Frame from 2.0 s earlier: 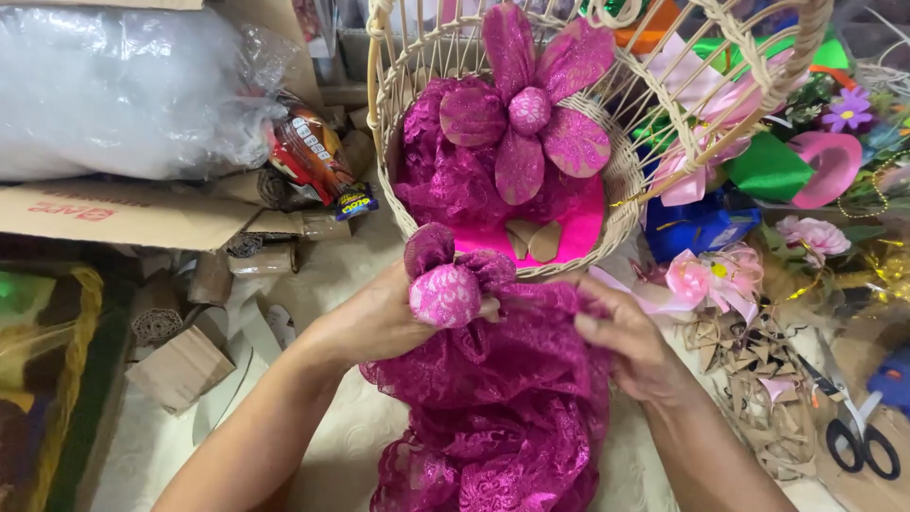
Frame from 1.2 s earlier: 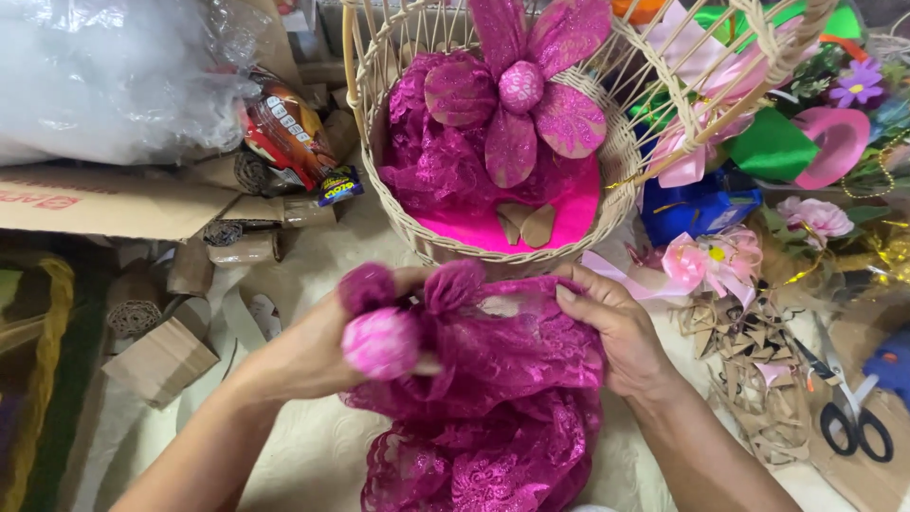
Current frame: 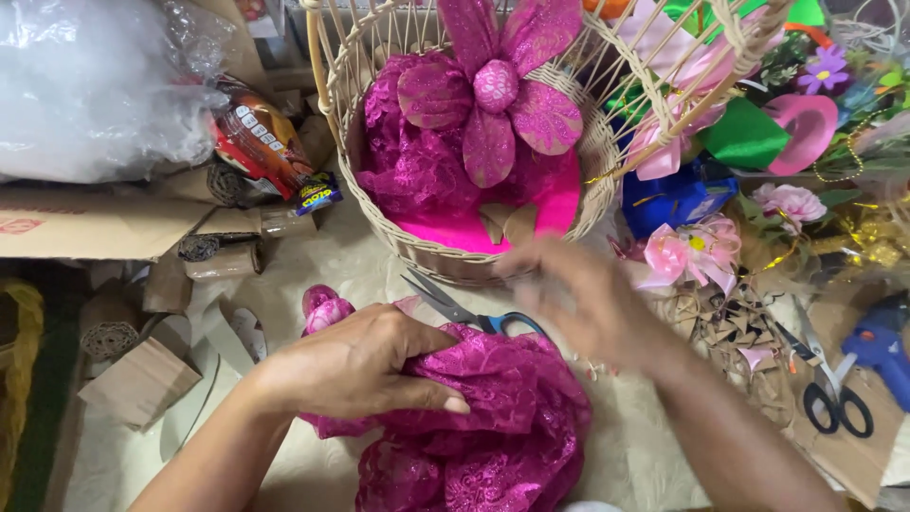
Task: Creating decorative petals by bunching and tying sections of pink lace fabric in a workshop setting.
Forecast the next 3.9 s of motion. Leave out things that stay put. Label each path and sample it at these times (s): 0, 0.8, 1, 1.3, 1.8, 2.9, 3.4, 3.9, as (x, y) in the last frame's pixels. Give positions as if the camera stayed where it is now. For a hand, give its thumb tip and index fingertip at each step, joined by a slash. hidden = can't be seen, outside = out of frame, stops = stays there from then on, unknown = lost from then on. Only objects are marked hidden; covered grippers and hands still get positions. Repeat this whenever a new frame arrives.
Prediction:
magenta lace fabric: (476, 405) (451, 406) (452, 398) (456, 412) (459, 418) (463, 401) (461, 405) (454, 402)
brown cardboard petal: (520, 223) (516, 213) (515, 210) (513, 206) (500, 259) (475, 265) (490, 314) (480, 298)
brown cardboard petal: (496, 213) (496, 213) (497, 219) (426, 244) stops
left hand: (465, 412)/(417, 385) (445, 327)/(423, 350) (443, 305)/(420, 343) (468, 345)/(437, 362) (463, 351)/(469, 330) (448, 301)/(448, 260) (494, 366)/(502, 273) (477, 316)/(477, 257)
right hand: (518, 293)/(500, 276) (504, 235)/(529, 215) (523, 208)/(546, 204) (532, 194)/(522, 183) (508, 233)/(487, 221) (504, 288)/(474, 254) (518, 247)/(523, 265) (546, 231)/(538, 218)

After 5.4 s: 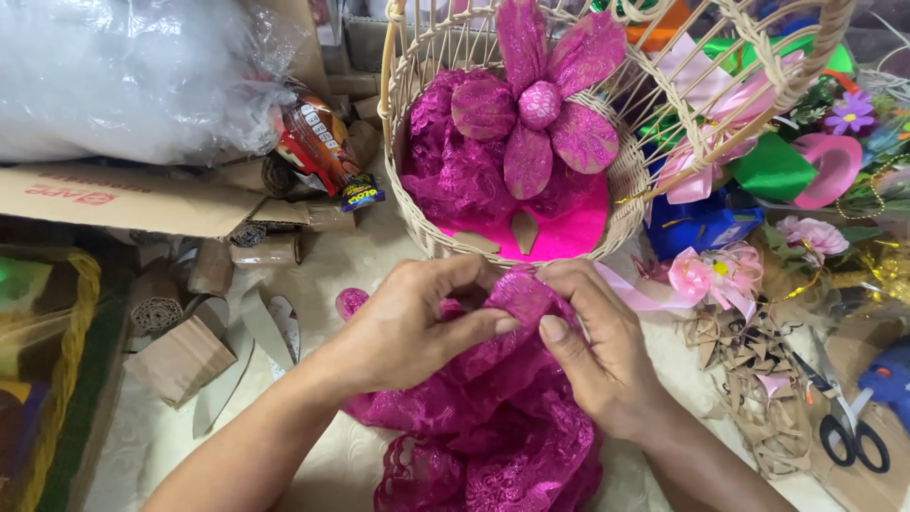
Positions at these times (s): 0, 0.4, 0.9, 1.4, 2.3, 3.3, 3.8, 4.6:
magenta lace fabric: (491, 401) (485, 401) (482, 401) (477, 400) (463, 397) (487, 401) (495, 406) (485, 422)
brown cardboard petal: (518, 303) (516, 298) (512, 304) (503, 275) (498, 266) hidden hidden hidden
left hand: (513, 319)/(471, 321) (509, 311)/(469, 315) (508, 315)/(472, 326) (502, 286)/(492, 287) (499, 274)/(486, 281) (506, 304)/(478, 306) (493, 390)/(494, 289) (533, 359)/(506, 356)
right hand: (548, 319)/(533, 287) (557, 321)/(531, 293) (561, 283)/(549, 290) (520, 320)/(519, 316) (507, 344)/(509, 356) (519, 294)/(532, 285) (554, 288)/(569, 291) (525, 316)/(529, 301)

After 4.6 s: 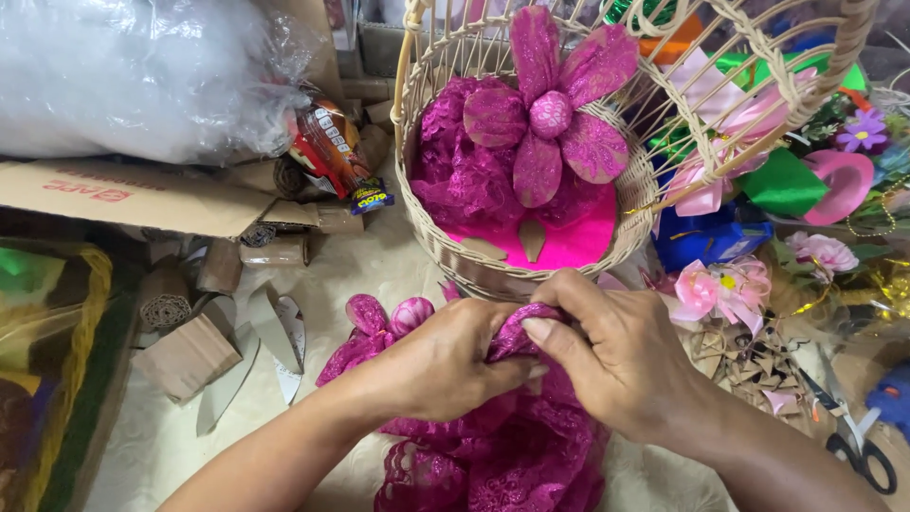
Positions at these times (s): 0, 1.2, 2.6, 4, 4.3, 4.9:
magenta lace fabric: (491, 430) (500, 427) (482, 437) (470, 465) (468, 469) (458, 456)
left hand: (540, 367)/(512, 363) (533, 352)/(510, 359) (522, 366)/(517, 394) (533, 474)/(514, 483) (535, 446)/(512, 458) (549, 505)/(515, 483)
right hand: (533, 324)/(537, 310) (564, 310)/(561, 313) (554, 377)/(535, 331) (529, 488)/(547, 443) (536, 451)/(547, 425) (556, 472)/(549, 447)

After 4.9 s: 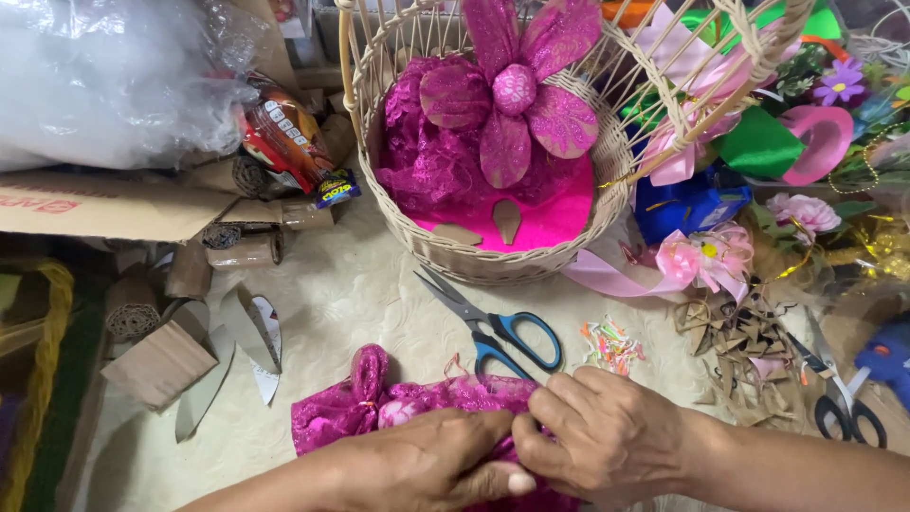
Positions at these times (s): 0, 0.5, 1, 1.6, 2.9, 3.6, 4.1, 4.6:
magenta lace fabric: (434, 441) (454, 449) (486, 445) (490, 433) (488, 419) stops
left hand: (526, 483)/(497, 463) (525, 427)/(522, 446) (514, 386)/(492, 400) (490, 370)/(476, 388) (507, 343)/(478, 353) (525, 345)/(501, 355) (519, 337)/(491, 349) (521, 329)/(502, 353)
right hand: (529, 450)/(525, 425) (548, 437)/(532, 394) (557, 352)/(543, 351) (638, 325)/(630, 292) (592, 370)/(595, 363) (619, 345)/(610, 337) (624, 346)/(615, 331) (636, 341)/(625, 338)

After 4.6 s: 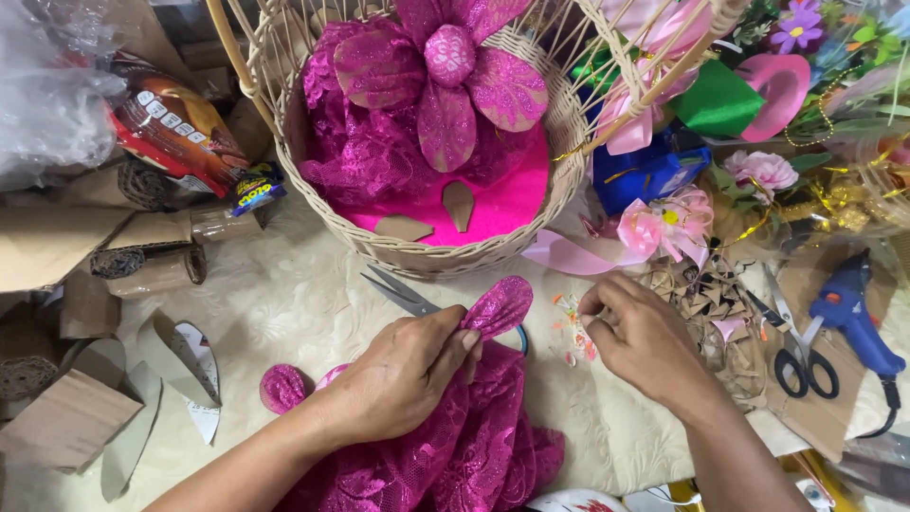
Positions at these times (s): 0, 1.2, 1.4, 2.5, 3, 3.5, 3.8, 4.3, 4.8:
small pale pink rubber band: hidden hidden hidden hidden hidden (573, 329) (595, 331) (530, 357) (510, 360)
left hand: (476, 336)/(458, 362) (516, 366)/(496, 385) (512, 357)/(517, 380) (466, 319)/(481, 338) (514, 360)/(510, 379) (497, 329)/(519, 346) (506, 343)/(525, 363) (518, 372)/(498, 385) (512, 368)/(502, 384)
right hand: (599, 322)/(588, 319) (530, 366)/(522, 377) (539, 365)/(525, 356) (645, 352)/(645, 348) (525, 352)/(518, 352) (620, 328)/(620, 332) (591, 335)/(578, 289) (535, 374)/(516, 332) (514, 373)/(504, 355)

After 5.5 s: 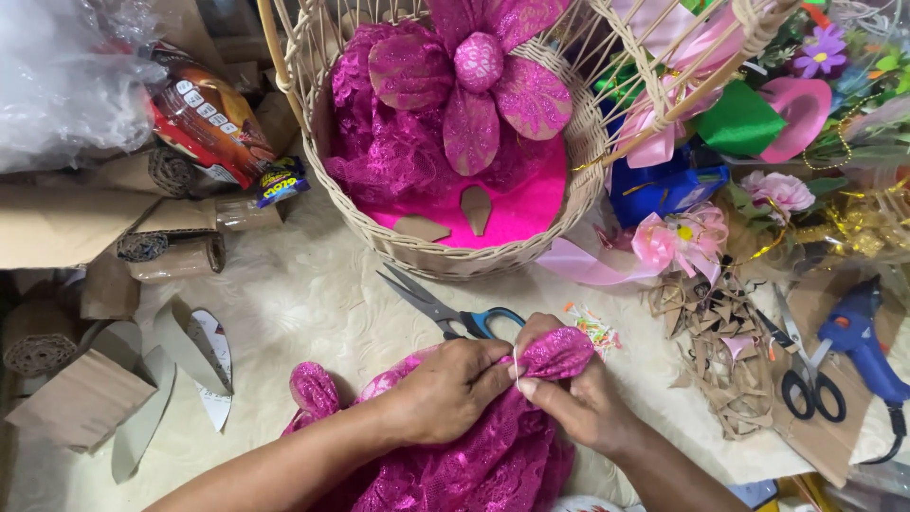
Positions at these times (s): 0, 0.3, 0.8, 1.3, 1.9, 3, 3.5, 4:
magenta lace fabric: (462, 452) (457, 451) (459, 453) (459, 423) (460, 440) (452, 426) (459, 442) (449, 443)
small pale pink rubber band: (515, 364) (517, 357) (521, 348) (524, 340) (534, 345) (521, 358) (537, 332) hidden
left hand: (519, 364)/(494, 389) (528, 379)/(514, 387) (529, 358)/(542, 320) (458, 282)/(471, 283) (504, 345)/(483, 348) (490, 307)/(491, 324) (522, 350)/(487, 351) (485, 323)/(480, 304)
right hand: (520, 377)/(518, 368) (527, 368)/(531, 365) (529, 370)/(520, 343) (545, 368)/(565, 386) (540, 386)/(510, 344) (548, 343)/(548, 337) (555, 330)/(537, 337) (514, 383)/(503, 342)

